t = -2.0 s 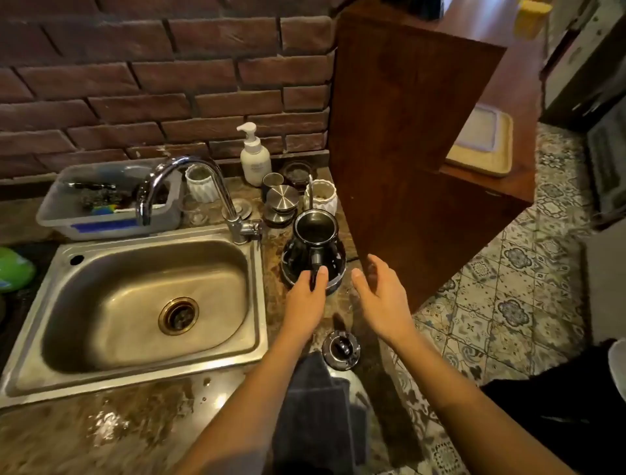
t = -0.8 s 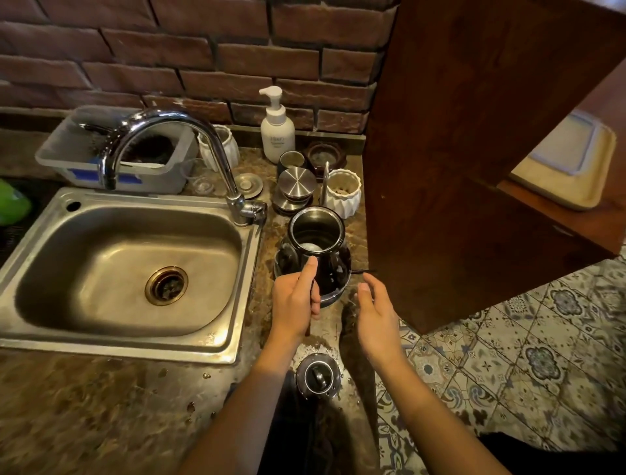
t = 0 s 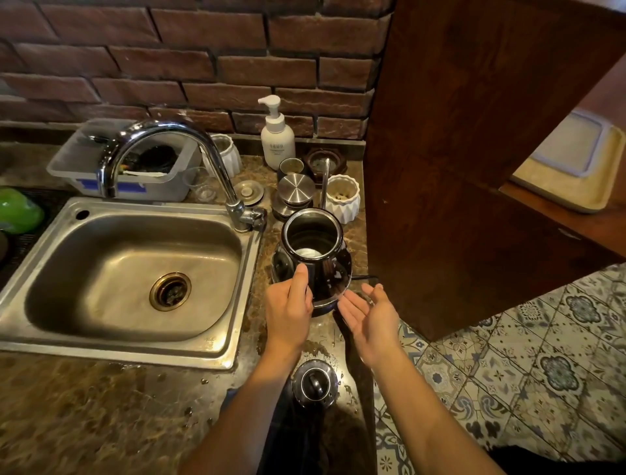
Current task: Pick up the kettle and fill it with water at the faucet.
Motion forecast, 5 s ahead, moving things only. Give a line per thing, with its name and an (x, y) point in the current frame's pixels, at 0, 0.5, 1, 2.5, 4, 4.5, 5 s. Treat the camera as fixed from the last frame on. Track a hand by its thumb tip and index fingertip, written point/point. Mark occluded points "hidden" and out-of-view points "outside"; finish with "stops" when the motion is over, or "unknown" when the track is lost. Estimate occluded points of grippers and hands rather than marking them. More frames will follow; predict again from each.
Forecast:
black gooseneck kettle: (313, 257) (304, 256) (259, 268) outside (87, 243) (104, 241) (90, 233)
chrome faucet handle: (257, 218) (257, 218) (257, 218) (257, 218) (257, 218) (260, 218) (270, 221)
left hand: (303, 268)/(314, 313) (294, 269)/(307, 319) (251, 283)/(265, 339) outside (81, 250)/(103, 292) (102, 245)/(110, 288) (79, 235)/(90, 281)
right hand: (373, 289)/(360, 288) (369, 285)/(351, 283) (345, 289)/(324, 292) (132, 338)/(143, 337) (212, 257)/(215, 257) (249, 219)/(259, 219) (267, 223)/(268, 221)

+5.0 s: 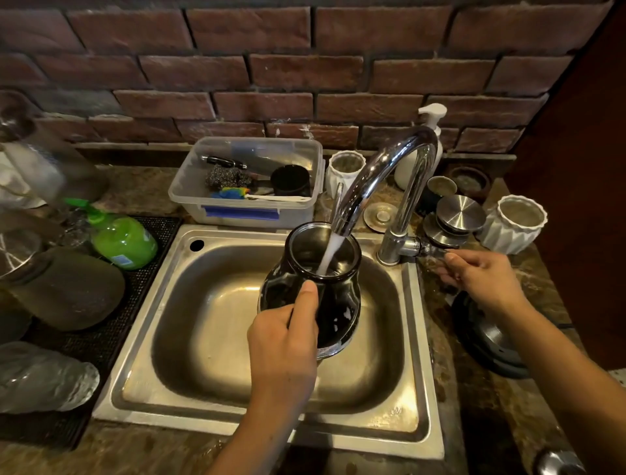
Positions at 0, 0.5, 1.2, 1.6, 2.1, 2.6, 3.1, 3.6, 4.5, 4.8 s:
black gooseneck kettle: (315, 286) (312, 292) (314, 301) (312, 307) (310, 308) (311, 307) (319, 306) (318, 304) (299, 306) (294, 308)
left hand: (314, 291)/(307, 352) (310, 295)/(311, 362) (303, 310)/(307, 367) (309, 311)/(307, 375) (306, 315)/(305, 371) (308, 311)/(303, 364) (311, 308)/(316, 369) (313, 308)/(312, 371) (289, 308)/(296, 377) (277, 310)/(290, 383)
right hand: (448, 257)/(441, 254) (449, 257)/(441, 254) (449, 255)/(440, 254) (450, 255)/(440, 254) (449, 256)/(439, 254) (449, 256)/(440, 255) (449, 255)/(438, 257) (445, 252)/(429, 265) (396, 301)/(396, 288) (375, 314)/(364, 316)

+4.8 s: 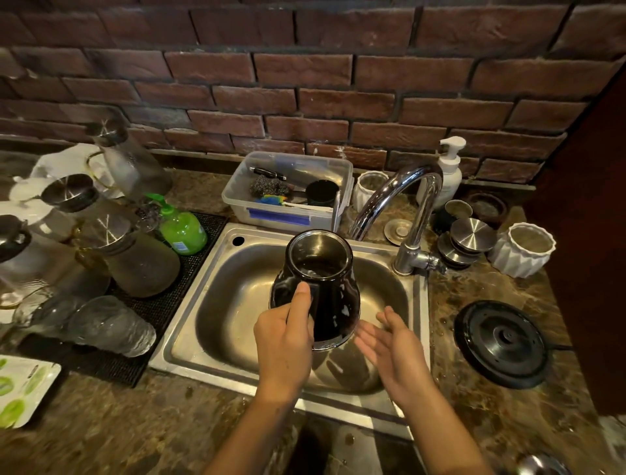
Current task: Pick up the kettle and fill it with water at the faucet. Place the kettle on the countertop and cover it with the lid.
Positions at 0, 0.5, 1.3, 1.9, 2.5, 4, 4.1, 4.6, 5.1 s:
black gooseneck kettle: (317, 288) (310, 294) (304, 316) (267, 371) (232, 444) (255, 459) (255, 460) (247, 471) outside
left hand: (305, 287)/(309, 343) (307, 306)/(315, 362) (296, 346)/(301, 414) (228, 437)/outside outside outside outside outside outside
right hand: (383, 310)/(374, 313) (380, 309)/(358, 316) (382, 325)/(355, 335) (348, 379)/(336, 383) (307, 450)/(292, 446) (327, 474)/(316, 466) (328, 474)/(320, 465) outside/(347, 456) outside/(447, 467)

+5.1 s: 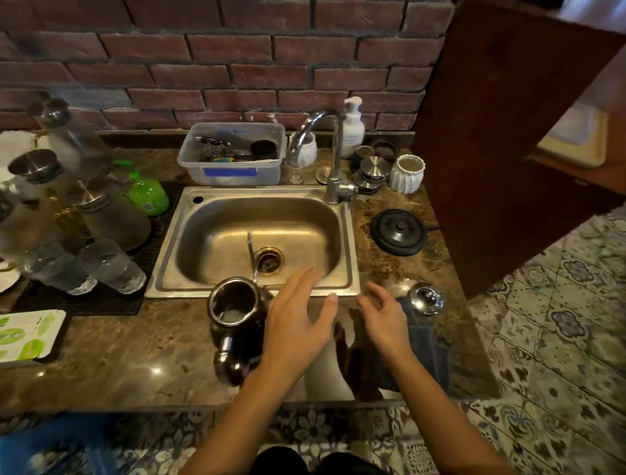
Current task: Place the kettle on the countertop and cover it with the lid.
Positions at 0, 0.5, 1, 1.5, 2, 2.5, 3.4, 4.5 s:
round metal kettle lid: (425, 298) (428, 294) (427, 292) (422, 291) (396, 296) (358, 302) (243, 295) (242, 296)
left hand: (334, 295)/(324, 271) (414, 289)/(405, 285) (419, 287)/(420, 288) (415, 283)/(417, 282) (381, 291)/(383, 287) (332, 305)/(334, 299) (222, 305)/(223, 292) (233, 309)/(230, 275)
right hand: (359, 292)/(365, 281) (434, 301)/(436, 289) (439, 287)/(438, 283) (434, 284)/(432, 283) (405, 290)/(405, 287) (364, 296)/(363, 291) (239, 286)/(238, 279) (238, 306)/(242, 277)

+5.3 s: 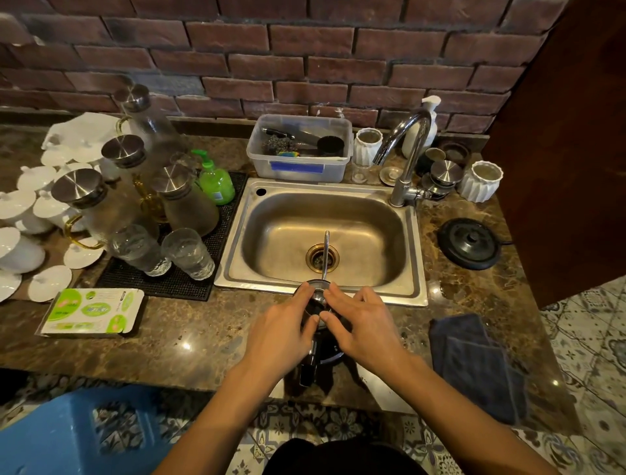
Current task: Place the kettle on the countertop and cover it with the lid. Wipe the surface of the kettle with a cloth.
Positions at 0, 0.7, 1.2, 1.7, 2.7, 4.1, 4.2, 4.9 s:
dark gray cloth: (476, 367) (476, 367) (476, 367) (475, 367) (470, 336) (340, 332) (340, 331) (336, 325)
left hand: (318, 313)/(316, 280) (331, 304)/(328, 273) (446, 380)/(447, 362) (456, 405)/(455, 389) (442, 318)/(439, 312) (344, 265)/(344, 281) (345, 260)/(345, 283) (344, 259)/(343, 271)
right hand: (323, 316)/(324, 289) (331, 313)/(329, 286) (465, 379)/(466, 354) (509, 426)/(499, 404) (512, 332)/(511, 338) (355, 309)/(350, 295) (351, 305)/(345, 291) (335, 303)/(333, 288)

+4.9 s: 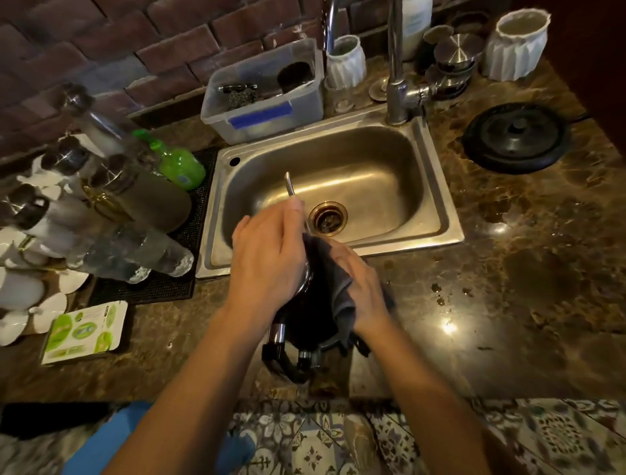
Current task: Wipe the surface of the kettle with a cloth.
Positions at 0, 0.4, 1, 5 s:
dark gray cloth: (337, 294) (348, 303) (339, 288) hidden
left hand: (289, 197)/(308, 217) (293, 195)/(319, 196) (294, 195)/(312, 190) (308, 202)/(295, 182)
right hand: (324, 265)/(318, 247) (315, 300)/(326, 257) (337, 260)/(329, 246) unknown

